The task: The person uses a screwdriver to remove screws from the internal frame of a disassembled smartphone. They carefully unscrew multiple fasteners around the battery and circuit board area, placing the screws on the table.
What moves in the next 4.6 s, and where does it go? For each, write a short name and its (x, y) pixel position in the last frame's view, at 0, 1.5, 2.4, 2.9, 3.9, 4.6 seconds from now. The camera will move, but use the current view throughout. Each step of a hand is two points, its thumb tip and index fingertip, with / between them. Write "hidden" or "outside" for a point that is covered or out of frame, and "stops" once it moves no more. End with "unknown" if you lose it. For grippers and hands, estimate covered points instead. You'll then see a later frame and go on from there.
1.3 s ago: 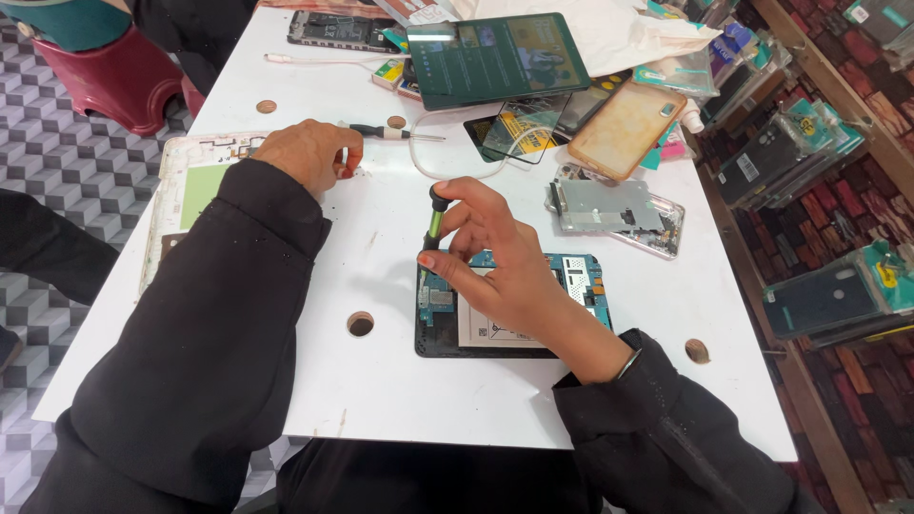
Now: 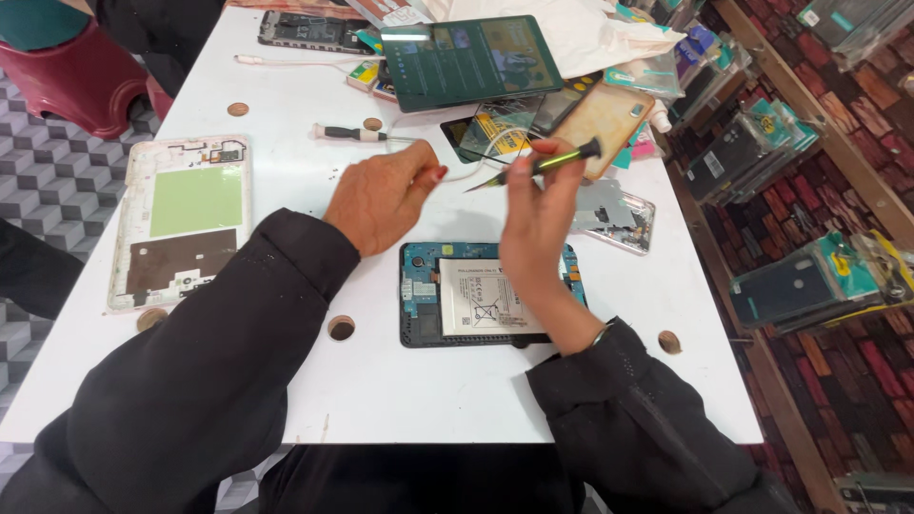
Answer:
green and black precision screwdriver: (540, 166) (499, 203) (521, 178) (484, 206) (458, 253) (427, 287)
left hand: (437, 172)/(425, 176) (464, 199)/(470, 191) (444, 252)/(458, 195) (433, 275)/(442, 234) (422, 244)/(424, 225) (391, 255)/(419, 227)
right hand: (520, 159)/(536, 143) (476, 193)/(478, 186) (504, 165)/(511, 163) (462, 200)/(464, 189) (442, 259)/(451, 209) (434, 288)/(409, 241)

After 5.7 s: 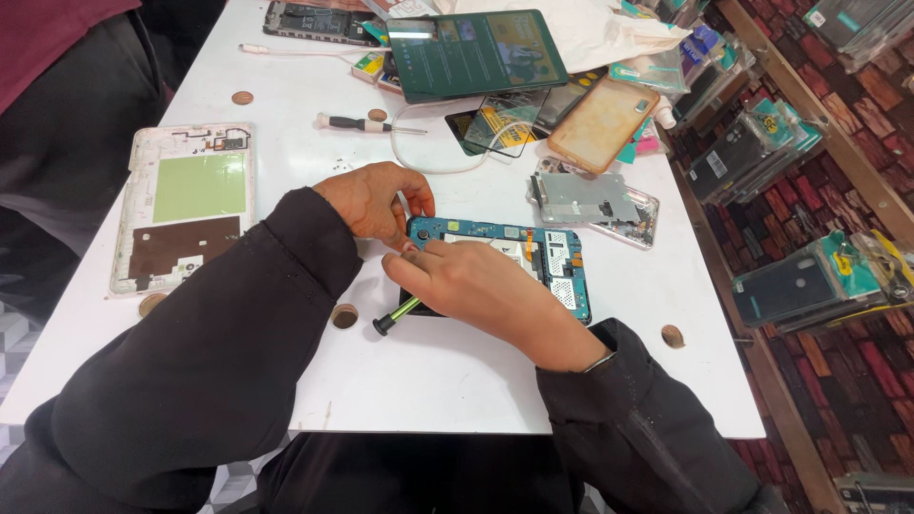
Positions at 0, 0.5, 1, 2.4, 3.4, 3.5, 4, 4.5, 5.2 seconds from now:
green and black precision screwdriver: (411, 303) (449, 242) (480, 178) (414, 245) (441, 216) (441, 217) (437, 235) (432, 240) (426, 247)
left hand: (397, 250)/(424, 219) (399, 248)/(423, 217) (400, 263)/(425, 222) (383, 271)/(420, 208) (417, 232)/(428, 203) (422, 240)/(433, 207) (410, 232)/(421, 207) stops
right hand: (418, 284)/(410, 269) (431, 237)/(426, 212) (466, 188)/(457, 200) (419, 258)/(415, 245) (428, 222)/(438, 207) (426, 224)/(438, 210) (414, 242)/(429, 213) (418, 248)/(430, 206) (418, 261)/(422, 223)

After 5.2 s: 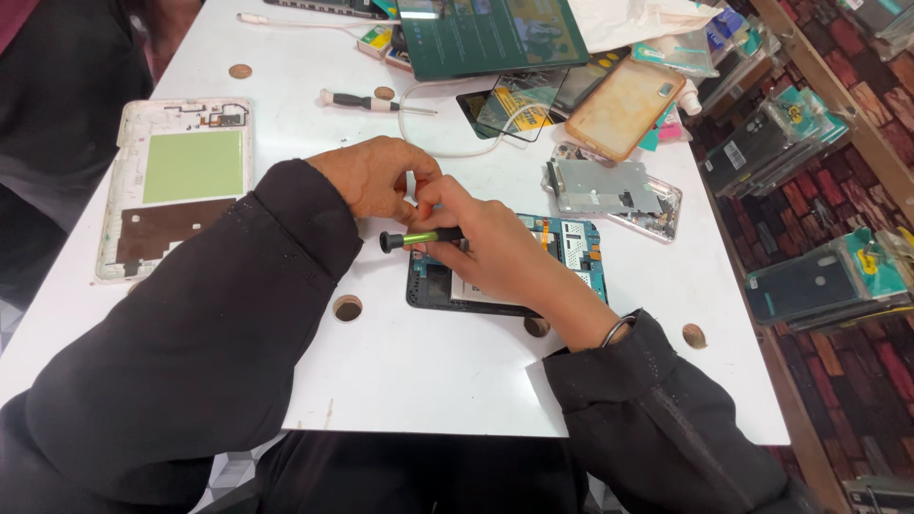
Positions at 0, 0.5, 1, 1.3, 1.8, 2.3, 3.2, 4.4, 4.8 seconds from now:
green and black precision screwdriver: (433, 236) (433, 238) (427, 245) (427, 245) (428, 246) (460, 186) (449, 183) stops
left hand: (413, 225)/(431, 196) (417, 229)/(432, 198) (411, 226)/(434, 196) (412, 226)/(433, 195) (412, 227)/(434, 197) (423, 232)/(424, 200) (414, 252)/(431, 200) stops
right hand: (424, 250)/(429, 210) (426, 253)/(432, 212) (423, 259)/(423, 229) (423, 259)/(423, 227) (425, 261)/(423, 227) (447, 192)/(451, 182) (451, 191)/(469, 122) (432, 221)/(467, 115) (430, 223)/(465, 115)

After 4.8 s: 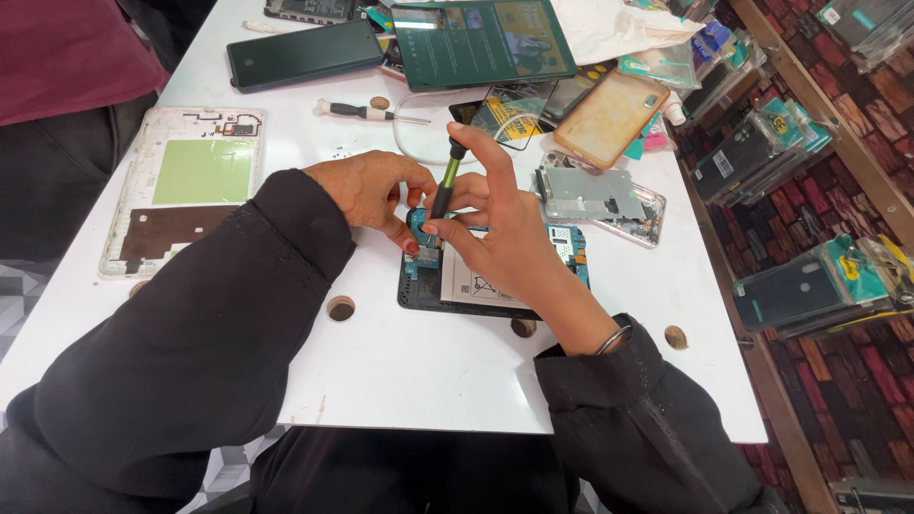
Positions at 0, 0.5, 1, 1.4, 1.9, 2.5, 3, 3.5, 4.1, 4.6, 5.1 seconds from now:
green and black precision screwdriver: (446, 190) (445, 189) (447, 188) (447, 189) (448, 188) (443, 191) (440, 193) (443, 192) (440, 195) (431, 201) (419, 210)
left hand: (410, 259)/(420, 211) (407, 258)/(427, 209) (408, 257)/(424, 211) (410, 259)/(426, 210) (410, 257)/(423, 210) (411, 255)/(411, 210) (413, 256)/(413, 211) (411, 253)/(416, 212) (405, 251)/(412, 215) (399, 242)/(409, 217) (404, 227)/(415, 207)
right hand: (426, 228)/(460, 124) (427, 226)/(461, 122) (428, 226)/(463, 121) (429, 228)/(464, 123) (429, 226)/(465, 121) (430, 225)/(464, 129) (431, 232)/(458, 134) (433, 232)/(463, 131) (428, 239)/(465, 135) (422, 243)/(455, 138) (427, 234)/(441, 160)

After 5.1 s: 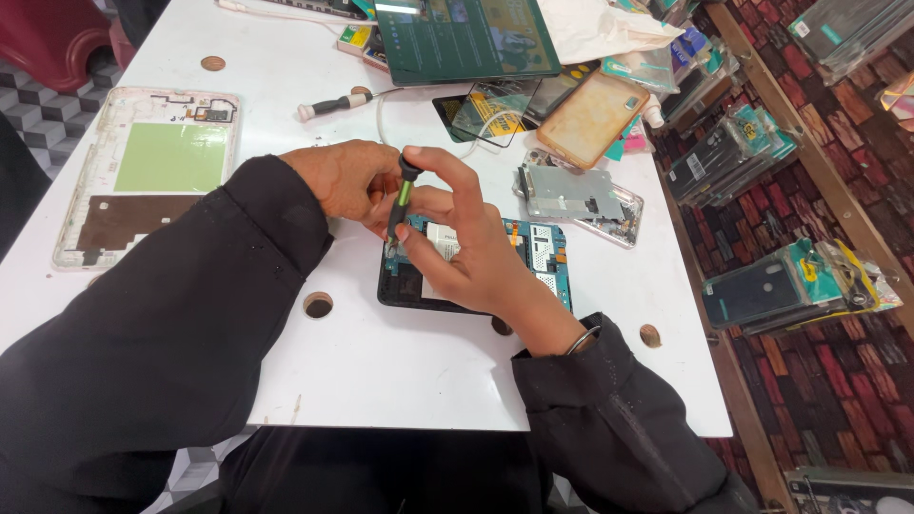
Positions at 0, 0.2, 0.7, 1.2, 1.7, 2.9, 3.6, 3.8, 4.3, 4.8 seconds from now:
green and black precision screwdriver: (401, 206) (397, 208) (388, 217) (399, 215) (398, 215) (412, 209) (394, 221) (395, 218) (405, 224) (406, 228)
left hand: (385, 221)/(397, 201) (386, 234)/(398, 209) (385, 221)/(395, 205) (394, 215)/(394, 201) (397, 218)/(398, 199) (345, 193)/(352, 177) (356, 205)/(361, 198) (361, 204)/(361, 195) (389, 236)/(393, 243) (392, 247)/(394, 247)
right hand: (410, 230)/(426, 156) (401, 231)/(411, 147) (394, 225)/(397, 180) (398, 229)/(414, 173) (401, 233)/(417, 175) (389, 232)/(424, 151) (386, 249)/(404, 187) (391, 233)/(407, 178) (403, 237)/(421, 189) (387, 256)/(426, 194)

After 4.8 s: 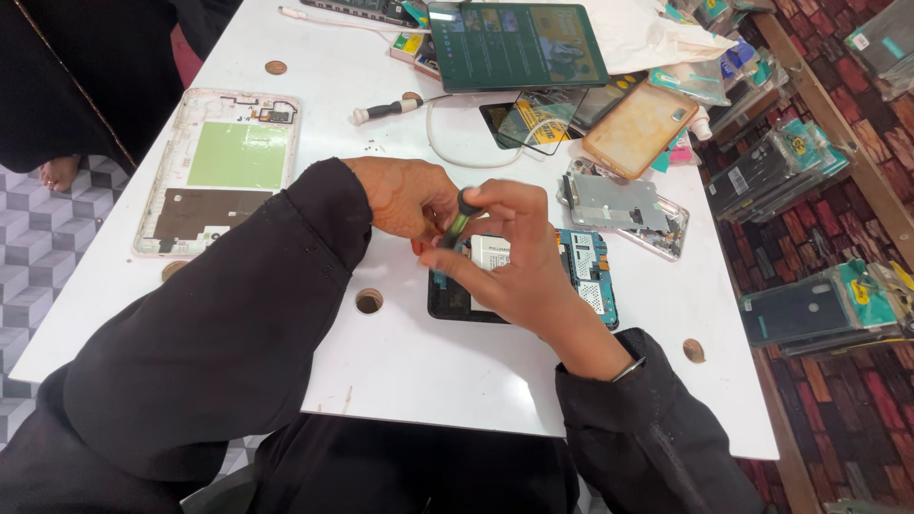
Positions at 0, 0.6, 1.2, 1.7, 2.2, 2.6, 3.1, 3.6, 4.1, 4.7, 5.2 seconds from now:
green and black precision screwdriver: (454, 231) (462, 220) (500, 187) (513, 184) (526, 188) (528, 183) (457, 229) (454, 227) (457, 220) (424, 174) (412, 177)
left hand: (434, 249)/(435, 249) (437, 246)/(434, 249) (464, 177)/(467, 183) (473, 185)/(471, 186) (475, 189)/(489, 190) (445, 217)/(459, 189) (418, 229)/(430, 209) (425, 242)/(427, 210) (428, 236)/(431, 199) (342, 129)/(363, 121) (346, 157)/(374, 163)
right hand: (433, 257)/(477, 199) (448, 239)/(490, 181) (481, 204)/(531, 130) (477, 193)/(538, 131) (492, 185)/(538, 147) (499, 179)/(532, 165) (448, 241)/(456, 211) (446, 235)/(460, 207) (448, 228)/(465, 206) (424, 178)/(427, 151) (400, 184)/(412, 150)

